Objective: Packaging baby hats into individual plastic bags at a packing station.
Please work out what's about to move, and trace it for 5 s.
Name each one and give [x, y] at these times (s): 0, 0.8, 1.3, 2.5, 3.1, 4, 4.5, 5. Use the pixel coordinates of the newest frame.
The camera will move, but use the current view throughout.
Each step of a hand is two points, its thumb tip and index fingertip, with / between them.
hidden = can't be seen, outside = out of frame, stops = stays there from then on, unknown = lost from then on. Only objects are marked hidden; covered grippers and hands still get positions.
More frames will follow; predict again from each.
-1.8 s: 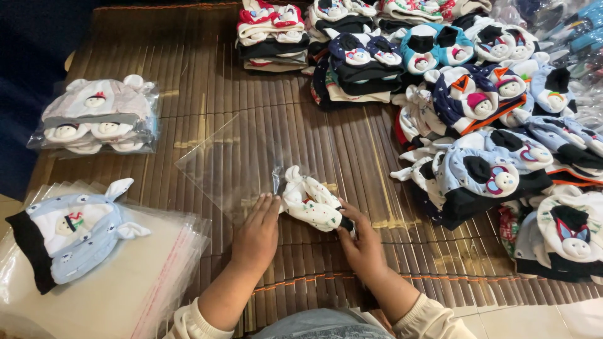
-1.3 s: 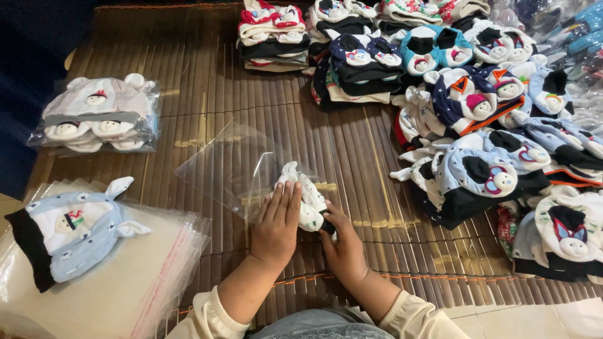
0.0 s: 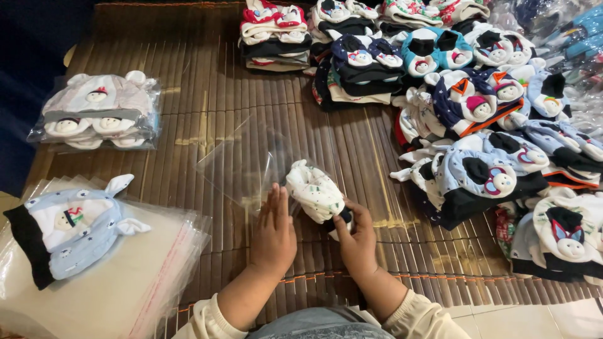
white baby hat set with black brim: [318, 196] [304, 203] [304, 195] [286, 173] [282, 175] [282, 169] [280, 164] [285, 165]
clear plastic bag: [250, 168] [257, 161] [256, 158] [267, 160] [267, 161] [274, 160] [274, 160] [282, 162]
left hand: [288, 215]/[286, 188] [262, 195]/[264, 184] [286, 204]/[288, 182] [321, 210]/[328, 185] [317, 213]/[324, 188] [321, 210]/[324, 183] [305, 209]/[302, 181] [305, 214]/[310, 205]
right hand: [336, 217]/[345, 206] [324, 237]/[328, 222] [320, 224]/[322, 210] [320, 196]/[303, 183] [314, 208]/[314, 198] [312, 200]/[311, 183] [302, 193]/[304, 181] [304, 199]/[305, 184]

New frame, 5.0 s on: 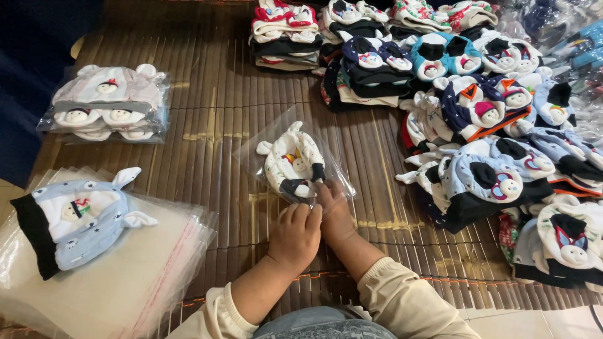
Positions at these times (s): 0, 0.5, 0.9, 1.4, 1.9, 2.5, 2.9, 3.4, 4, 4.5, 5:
white baby hat set with black brim: [294, 164] [296, 165] [290, 163] [290, 165] [296, 170] [295, 167] [298, 170] [297, 168] [297, 173] [298, 175] [298, 179]
clear plastic bag: [293, 160] [294, 165] [290, 165] [290, 166] [296, 171] [296, 171] [299, 174] [300, 174] [302, 182] [302, 187] [301, 196]
left hand: [314, 213]/[320, 205] [312, 211]/[316, 195] [323, 211]/[333, 196] [340, 195]/[348, 177] [349, 208]/[360, 192] [353, 208]/[359, 191] [358, 221]/[363, 199] [359, 232]/[364, 203] [274, 218]/[255, 195] [270, 214]/[252, 188] [280, 184]/[276, 163]
right hand: [311, 198]/[313, 183] [317, 214]/[313, 200] [309, 201]/[297, 185] [309, 200]/[309, 184] [306, 189]/[320, 181] [303, 199]/[299, 183] [291, 222]/[285, 192] [302, 218]/[293, 196] [365, 192]/[365, 186] [348, 196]/[354, 195] [326, 177]/[335, 167]

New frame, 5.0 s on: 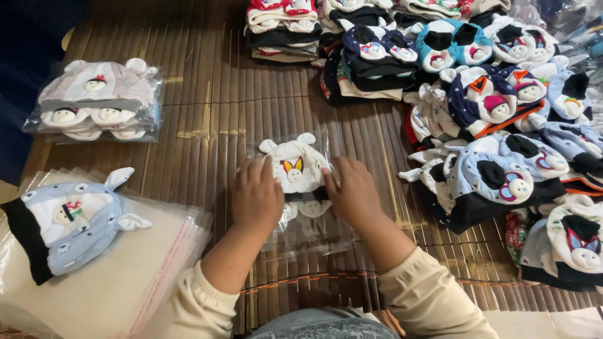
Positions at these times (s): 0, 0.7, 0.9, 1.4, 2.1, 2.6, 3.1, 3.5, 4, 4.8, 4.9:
clear plastic bag: [299, 191] [294, 196] [292, 197] [295, 193] [301, 194] [301, 194] [302, 196] [301, 187] [300, 174] [296, 173] [296, 171]
left hand: [277, 179]/[273, 158] [292, 180]/[288, 148] [292, 180]/[288, 148] [293, 172]/[287, 145] [254, 217]/[249, 221] [260, 223]/[258, 221] [261, 230]/[261, 225] [257, 215]/[260, 212] [255, 206]/[254, 202] stops
right hand: [324, 171]/[333, 162] [296, 172]/[292, 146] [296, 172]/[292, 146] [299, 171]/[302, 142] [351, 207]/[352, 205] [346, 214]/[347, 212] [345, 217]/[345, 214] [349, 208]/[348, 206] [351, 206]/[351, 202] [345, 196]/[346, 197] [343, 196]/[346, 198]

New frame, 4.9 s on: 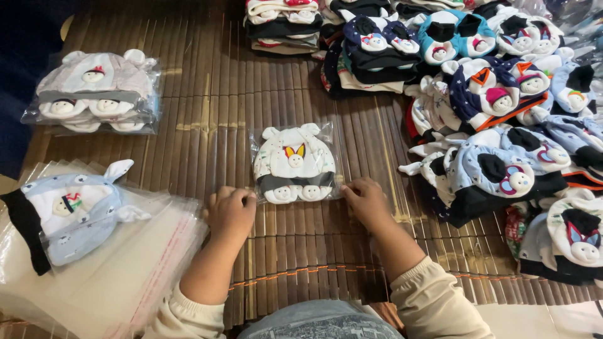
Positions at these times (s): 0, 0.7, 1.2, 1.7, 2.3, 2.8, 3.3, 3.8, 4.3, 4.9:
left hand: [255, 195]/[250, 198] [257, 181]/[252, 172] [294, 161]/[291, 137] [294, 160]/[291, 136] [294, 160]/[291, 135] [294, 161]/[291, 138] [295, 161]/[289, 137] [296, 161]/[285, 135] [293, 168]/[290, 142] [296, 171]/[292, 145]
right hand: [342, 188]/[346, 191] [335, 174]/[347, 170] [299, 162]/[300, 139] [300, 160]/[300, 137] [300, 160]/[300, 139] [300, 162]/[301, 142] [301, 162]/[301, 141] [300, 164]/[304, 138] [298, 170]/[300, 144] [300, 173]/[300, 150]

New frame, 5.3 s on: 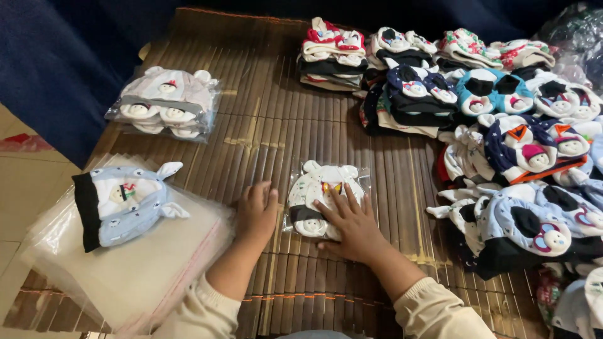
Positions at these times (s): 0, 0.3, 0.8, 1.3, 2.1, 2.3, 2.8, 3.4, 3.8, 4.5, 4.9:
white baby hat set with black brim: [325, 199] [323, 199] [319, 211] [252, 133] [163, 96] [166, 91] [164, 88] [160, 92] [178, 91] stops
clear plastic bag: [327, 200] [325, 199] [321, 212] [254, 136] [165, 98] [168, 93] [165, 91] [159, 95] [176, 96] stops
stack of black and white baby hats: [333, 72] [333, 72] [333, 72] [333, 72] [333, 72] [333, 72] [333, 72] [333, 72] [333, 72] [333, 72] [309, 53]
red and white baby hat set: [334, 42] [334, 42] [334, 42] [334, 42] [334, 42] [334, 42] [334, 42] [334, 42] [334, 42] [334, 42] [310, 22]
left hand: [278, 194]/[272, 185] [275, 210]/[277, 240] [292, 209]/[288, 210] [215, 128]/[210, 116] [120, 90]/[110, 82] [136, 77]/[129, 66] [182, 111]/[169, 88] [183, 102]/[165, 88] [264, 98]/[256, 75] [297, 84]/[325, 60] [302, 68]/[322, 58]
right hand: [316, 248]/[314, 201] [317, 240]/[315, 201] [319, 257]/[311, 222] [322, 251]/[324, 216] [320, 250]/[321, 219] [322, 249]/[322, 218] [324, 250]/[324, 218] [327, 253]/[325, 224] [343, 209]/[341, 201] [315, 237]/[318, 219] [313, 240]/[317, 221]

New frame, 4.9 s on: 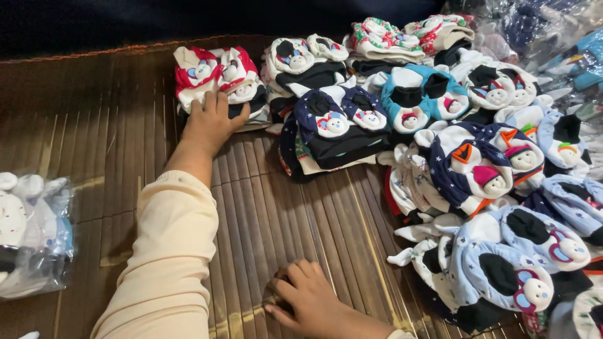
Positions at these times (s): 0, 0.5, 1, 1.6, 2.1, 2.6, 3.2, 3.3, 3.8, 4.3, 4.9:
stack of black and white baby hats: [224, 105] [250, 146] [311, 224] [306, 221] [357, 195] [378, 185] [377, 205] stops
red and white baby hat set: [217, 75] [244, 114] [306, 189] [302, 187] [349, 163] [366, 156] [360, 156] [358, 157] [364, 169] [373, 148] [312, 154]
left hand: [227, 114]/[246, 101] [254, 146]/[260, 140] [312, 224]/[319, 224] [282, 192]/[256, 196] [334, 180]/[306, 175] [344, 166]/[320, 158] [336, 169]/[330, 152] [336, 168]/[329, 152] [346, 152]/[343, 160] [361, 142]/[354, 122] [282, 149]/[276, 121]
right hand: [268, 307]/[269, 284] [286, 277]/[292, 249] [332, 189]/[345, 173] [326, 189]/[332, 177] [372, 166]/[375, 154] [388, 160]/[394, 151] [375, 160]/[376, 146] [381, 153]/[381, 143] [375, 164]/[385, 161] [390, 152]/[402, 150] [339, 153]/[344, 142]

